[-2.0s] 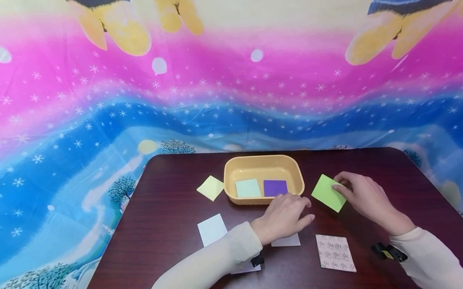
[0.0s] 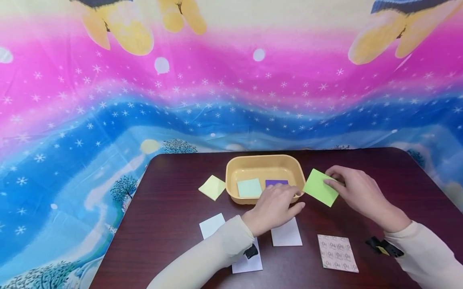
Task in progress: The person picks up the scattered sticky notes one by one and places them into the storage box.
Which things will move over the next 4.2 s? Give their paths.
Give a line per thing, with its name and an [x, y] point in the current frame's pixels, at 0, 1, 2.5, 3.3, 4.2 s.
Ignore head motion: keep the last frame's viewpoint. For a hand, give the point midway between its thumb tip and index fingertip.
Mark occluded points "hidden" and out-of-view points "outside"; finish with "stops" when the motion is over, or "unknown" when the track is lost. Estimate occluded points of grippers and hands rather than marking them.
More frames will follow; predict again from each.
lime green sticky note pad: [321, 188] [315, 185] [303, 180] [294, 180] [286, 178]
left hand: [305, 200] [299, 196] [289, 190] [285, 190] [279, 186]
right hand: [328, 180] [322, 177] [308, 173] [299, 173] [289, 171]

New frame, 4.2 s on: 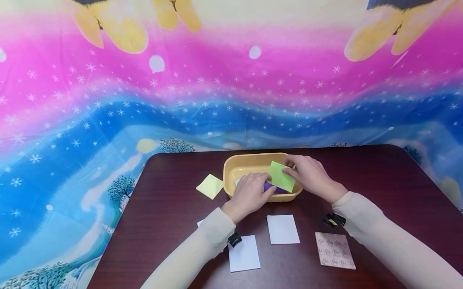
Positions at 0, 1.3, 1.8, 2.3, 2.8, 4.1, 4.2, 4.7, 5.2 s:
lime green sticky note pad: [283, 177] [273, 182] [272, 184] [272, 184] [271, 184] [268, 186] stops
left hand: [276, 185] [269, 182] [267, 182] [265, 181] [263, 180] [262, 179] stops
right hand: [286, 170] [275, 176] [273, 179] [274, 179] [274, 178] [269, 174] stops

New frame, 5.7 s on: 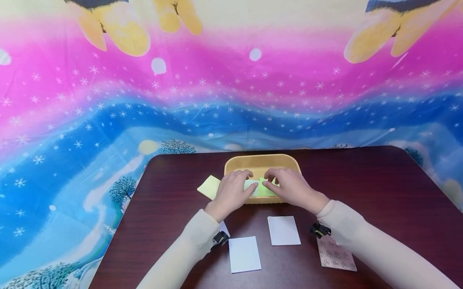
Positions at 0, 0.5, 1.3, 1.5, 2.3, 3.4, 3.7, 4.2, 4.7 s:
left hand: [258, 181] [253, 181] [247, 178] [244, 179] [236, 178] [222, 177] [220, 178] [218, 179] [214, 185]
right hand: [267, 183] [262, 187] [256, 190] [254, 191] [250, 193] [239, 197] [237, 197] [233, 196] [230, 197]

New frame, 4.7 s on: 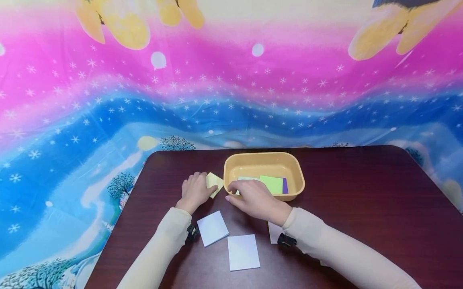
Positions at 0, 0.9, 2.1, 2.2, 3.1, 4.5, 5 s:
pale yellow sticky note pad: [213, 185] [211, 186] [209, 183] [209, 183] [206, 180] [206, 174] [205, 170]
left hand: [214, 182] [211, 191] [205, 178] [204, 177] [204, 173] [201, 165] [201, 162]
right hand: [229, 195] [226, 197] [223, 196] [222, 196] [220, 193] [220, 190] [221, 188]

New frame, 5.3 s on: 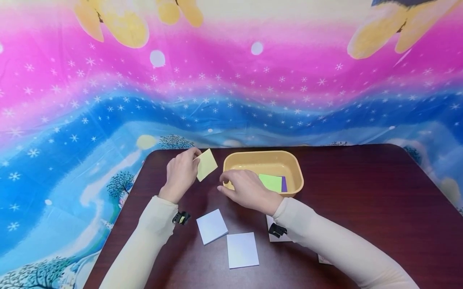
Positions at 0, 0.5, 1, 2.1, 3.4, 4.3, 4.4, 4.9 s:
pale yellow sticky note pad: [206, 165] [209, 161] [213, 160] [227, 161] [236, 168] [243, 174] stops
left hand: [202, 157] [205, 153] [209, 151] [223, 152] [234, 160] [242, 166] stops
right hand: [221, 186] [224, 183] [226, 181] [234, 179] [242, 180] [248, 182] stops

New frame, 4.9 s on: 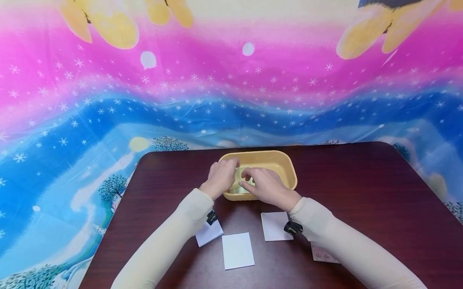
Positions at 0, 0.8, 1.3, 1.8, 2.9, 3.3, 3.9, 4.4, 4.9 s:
left hand: [239, 168] [243, 172] [244, 167] [243, 165] [245, 172] [249, 175] [252, 181] [255, 185] [261, 190]
right hand: [243, 182] [244, 181] [244, 181] [244, 180] [252, 183] [256, 185] [264, 189] [270, 192] [279, 196]

